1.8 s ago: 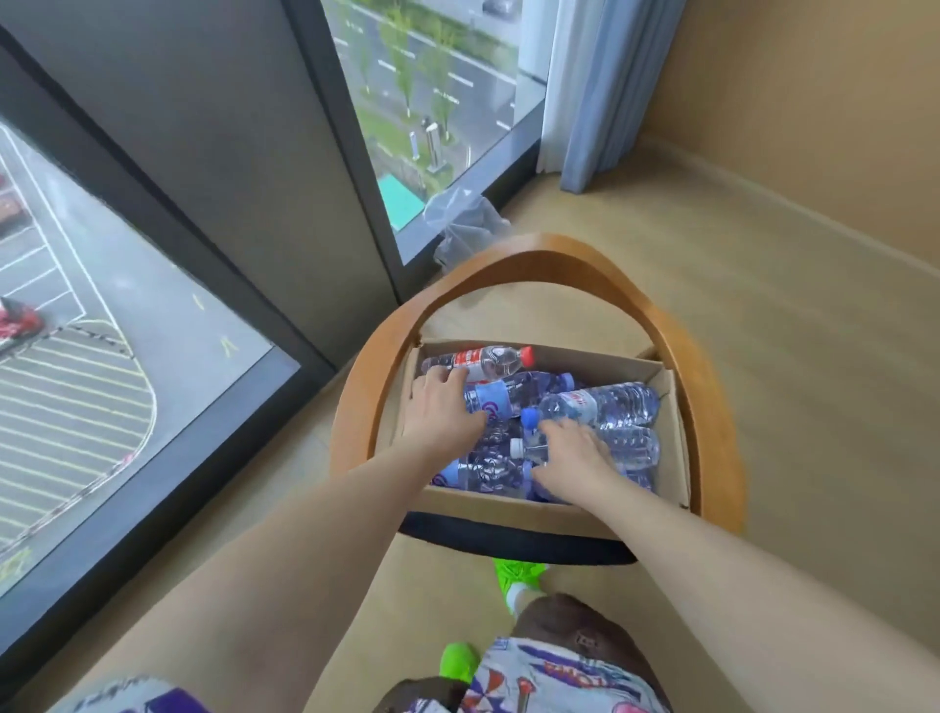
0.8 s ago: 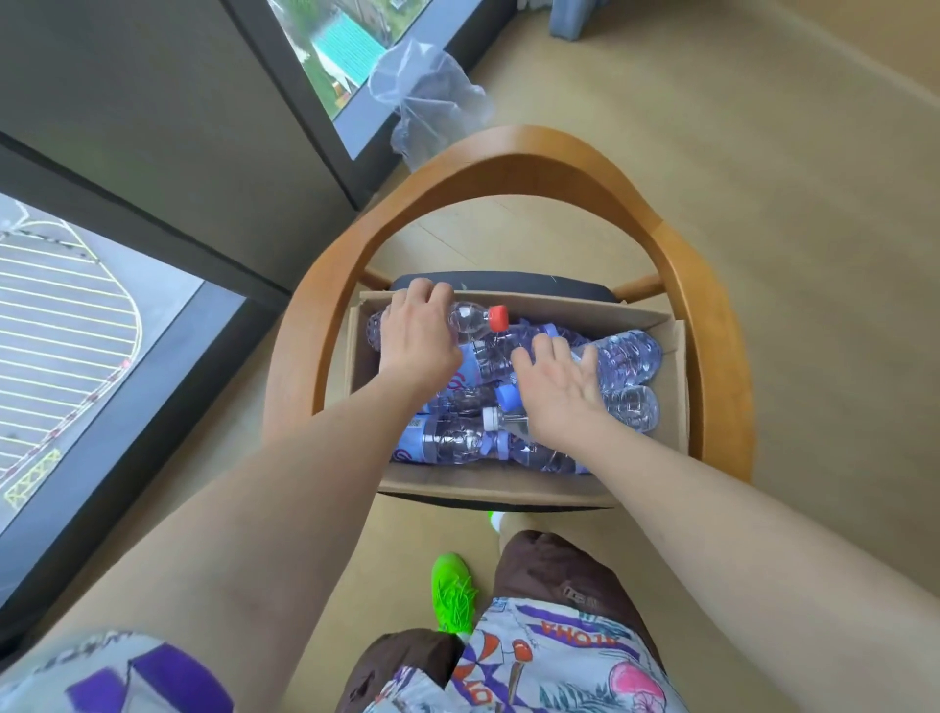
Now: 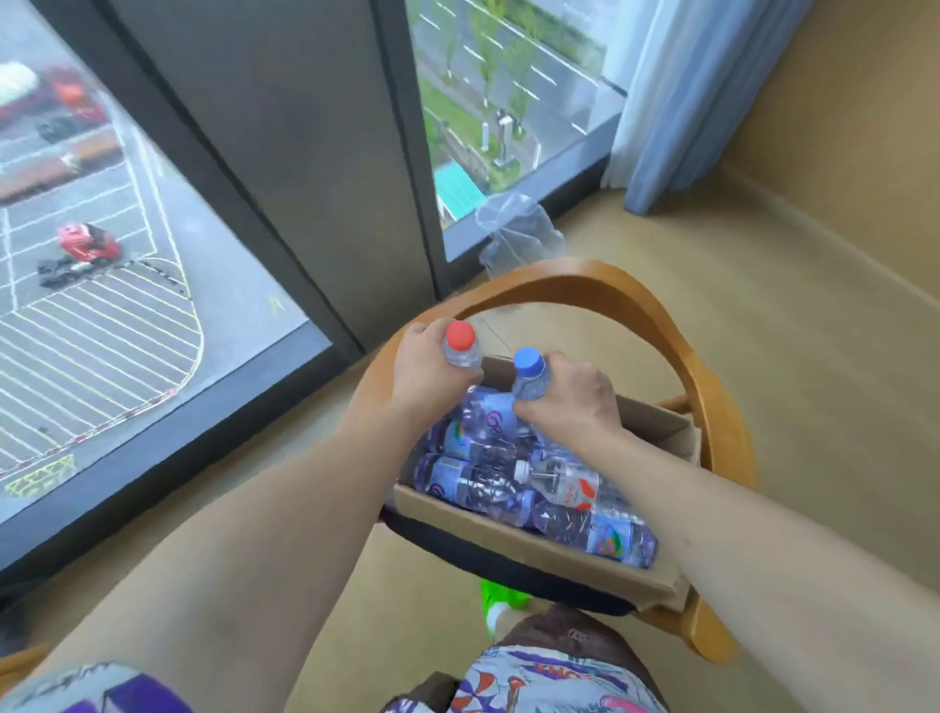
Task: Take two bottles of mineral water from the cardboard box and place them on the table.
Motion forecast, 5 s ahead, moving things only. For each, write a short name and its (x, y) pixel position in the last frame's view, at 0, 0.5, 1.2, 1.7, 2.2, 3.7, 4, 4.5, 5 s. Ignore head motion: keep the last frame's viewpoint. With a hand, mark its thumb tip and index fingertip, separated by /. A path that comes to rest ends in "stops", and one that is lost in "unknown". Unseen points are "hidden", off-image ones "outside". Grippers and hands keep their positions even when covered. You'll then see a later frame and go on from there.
small red-capped water bottle: (460, 357) outside hidden hidden hidden hidden hidden hidden hidden
clear water bottle with dark blue cap: (533, 385) (95, 673) hidden hidden hidden hidden hidden hidden hidden
left hand: (478, 369)/(465, 350) outside unknown
right hand: (518, 404)/(541, 378) (101, 611)/(141, 535) unknown

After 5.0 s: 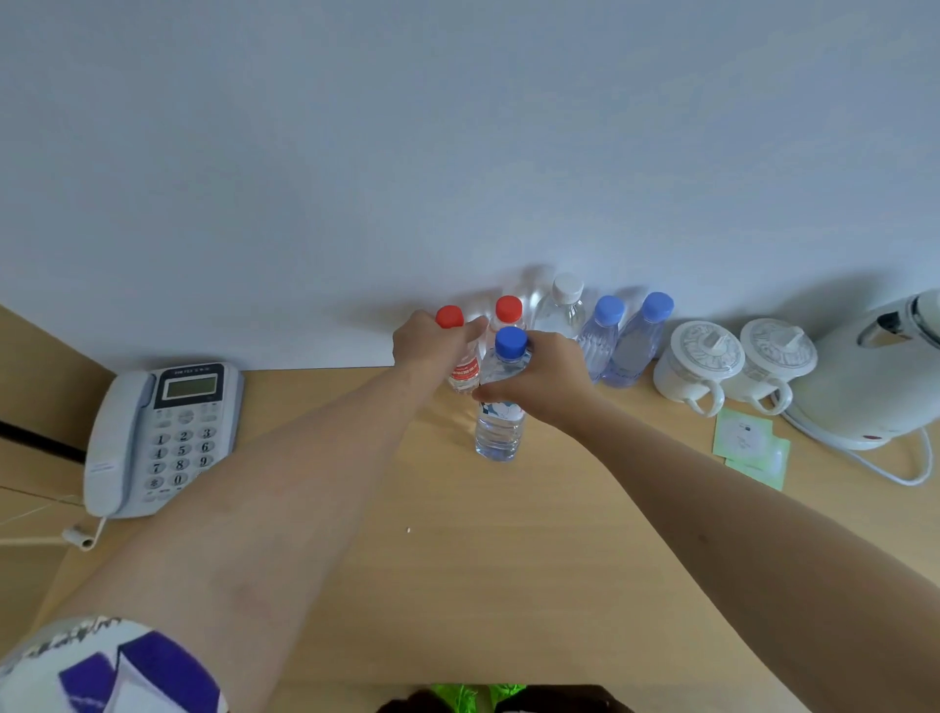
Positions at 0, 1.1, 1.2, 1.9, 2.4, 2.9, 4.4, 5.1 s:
small red-capped water bottle: (460, 353) (422, 362) (418, 363) (418, 363) (418, 363) (418, 363) hidden hidden
clear water bottle with dark blue cap: (502, 395) (399, 366) (398, 358) (394, 347) (402, 347) (399, 340) hidden hidden
left hand: (484, 313)/(452, 333) (368, 336)/(361, 335) (362, 340)/(354, 339) (376, 361)/(370, 350) (401, 362)/(389, 343) (381, 356)/(369, 344) unknown
right hand: (475, 396)/(499, 367) (388, 373)/(404, 321) (394, 358)/(407, 313) (382, 307)/(407, 289) (386, 296)/(423, 290) (377, 292)/(422, 281) unknown

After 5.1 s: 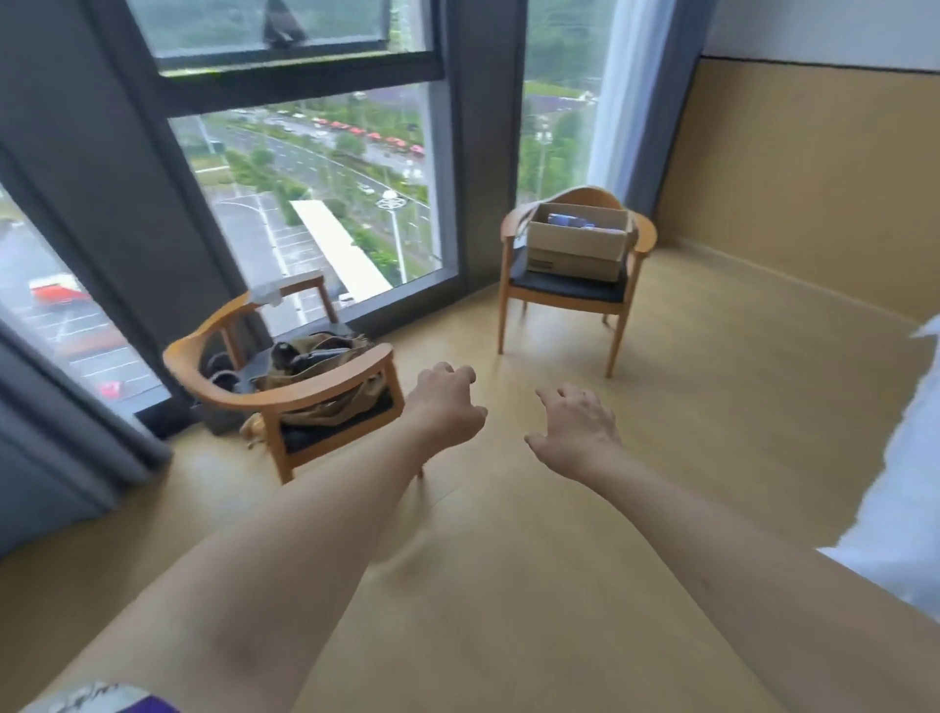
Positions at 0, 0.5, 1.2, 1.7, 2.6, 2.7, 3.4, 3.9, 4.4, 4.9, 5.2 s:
purple-capped Ganten water bottle: hidden (566, 223) (566, 223) (566, 223) (570, 228) (569, 228) (550, 183) (477, 161) (397, 207) (351, 318) (324, 420)
white-capped water bottle with red and white label: hidden (599, 231) (599, 231) (599, 231) (598, 235) (598, 235) (570, 196) (509, 149) (434, 176) (349, 276) (297, 366)
left hand: (484, 404)/(471, 374) (546, 296)/(539, 281) (559, 219)/(557, 215) (558, 198)/(555, 195) (569, 233)/(572, 225) (567, 233)/(571, 226) (558, 188)/(546, 188) (488, 158)/(470, 157) (413, 194)/(391, 196) (359, 294)/(349, 306) (321, 382)/(318, 409)
right hand: (527, 428)/(538, 393) (583, 305)/(595, 294) (584, 228)/(591, 221) (576, 205)/(583, 199) (593, 240)/(589, 238) (591, 241)/(589, 238) (574, 208)/(576, 200) (500, 162)/(499, 155) (429, 192)/(412, 179) (362, 289)/(321, 282) (322, 372)/(254, 379)

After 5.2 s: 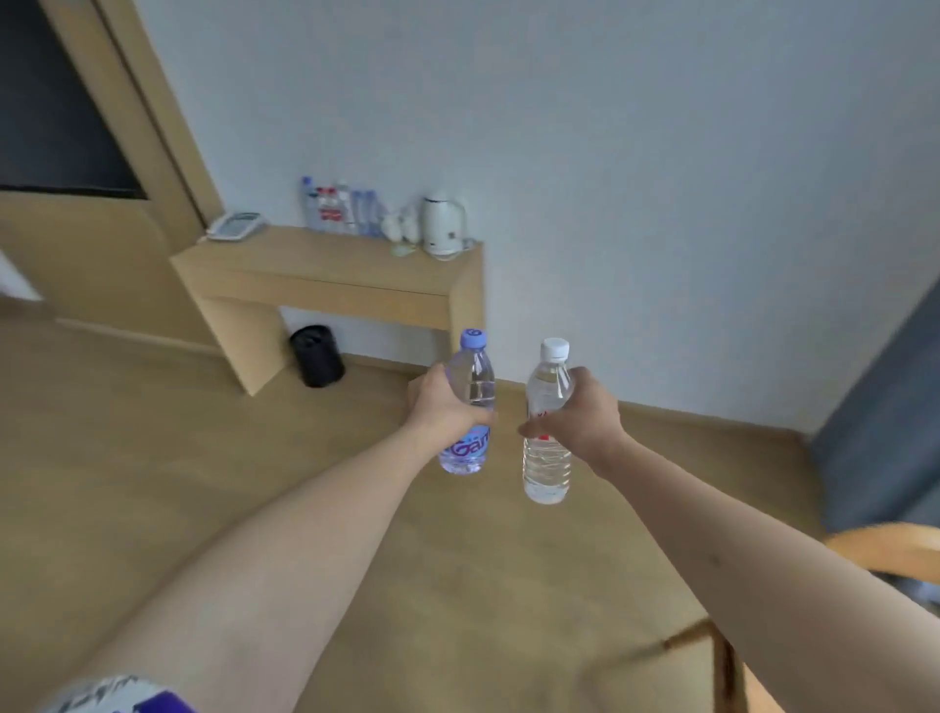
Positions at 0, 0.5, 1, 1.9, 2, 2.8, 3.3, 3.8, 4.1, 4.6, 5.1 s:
clear water bottle with dark blue cap: (311, 204) (311, 204) (311, 204) (311, 204) (311, 204) (311, 204) (311, 204) (311, 204) (311, 204) (311, 204) (311, 238)
purple-capped Ganten water bottle: (467, 403) (321, 321) (266, 270) (254, 224) (254, 222) (276, 211) (283, 213) (285, 214) (284, 213) (287, 211) (294, 215)
white-capped water bottle with red and white label: (548, 422) (376, 331) (314, 276) (292, 224) (288, 222) (294, 208) (293, 210) (291, 208) (290, 203) (296, 202) (298, 204)
left hand: (500, 416)/(464, 388) (338, 319)/(315, 309) (279, 266)/(260, 256) (261, 221)/(249, 216) (259, 219)/(248, 214) (277, 208)/(272, 204) (282, 208)/(283, 206) (283, 211)/(282, 207) (282, 209)/(282, 204) (285, 209)/(282, 203) (287, 219)/(282, 215)
right hand: (518, 430)/(553, 387) (348, 329)/(378, 305) (290, 272)/(313, 255) (272, 220)/(293, 210) (269, 218)/(289, 208) (280, 205)/(296, 198) (280, 207)/(297, 200) (280, 203)/(296, 200) (279, 194)/(294, 190) (282, 194)/(301, 189) (296, 243)/(318, 237)

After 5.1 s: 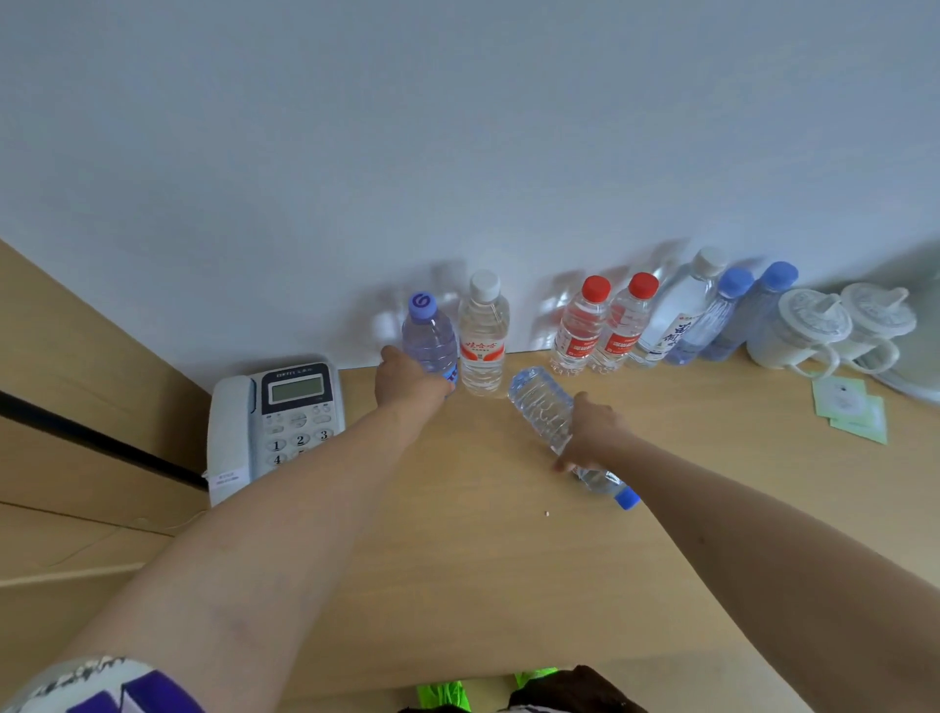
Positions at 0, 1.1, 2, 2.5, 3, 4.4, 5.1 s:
clear water bottle with dark blue cap: (570, 434) (537, 346) (538, 329) (534, 344) (534, 344) (534, 344) hidden
left hand: (450, 383)/(407, 362) (454, 356)/(432, 381) (451, 338)/(407, 310) (453, 330)/(415, 311) (459, 330)/(425, 306) outside unknown
right hand: (549, 474)/(577, 417) (531, 313)/(549, 291) (554, 289)/(536, 260) (467, 305)/(481, 269) (480, 301)/(490, 254) outside unknown

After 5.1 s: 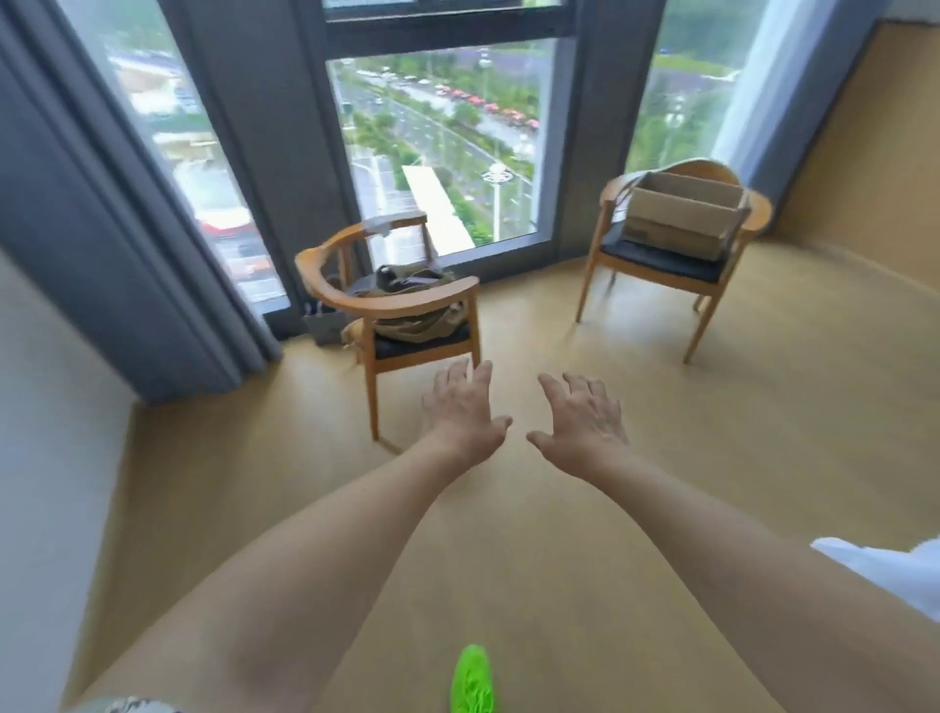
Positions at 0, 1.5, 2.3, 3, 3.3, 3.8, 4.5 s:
purple-capped Ganten water bottle: hidden hidden (668, 181) (653, 208) (653, 206) (658, 188) (618, 104)
purple-capped Ganten water bottle: hidden (706, 217) (706, 217) (704, 217) (704, 215) (696, 190) (643, 113)
left hand: (510, 414)/(485, 359) (691, 176)/(682, 166) (676, 184)/(668, 180) (668, 214)/(668, 214) (667, 212)/(667, 212) (662, 188)/(663, 185) (620, 90)/(615, 88)
right hand: (526, 428)/(542, 372) (701, 186)/(715, 176) (695, 190)/(703, 191) (702, 217)/(705, 210) (704, 214)/(705, 209) (695, 191)/(696, 183) (641, 118)/(644, 107)

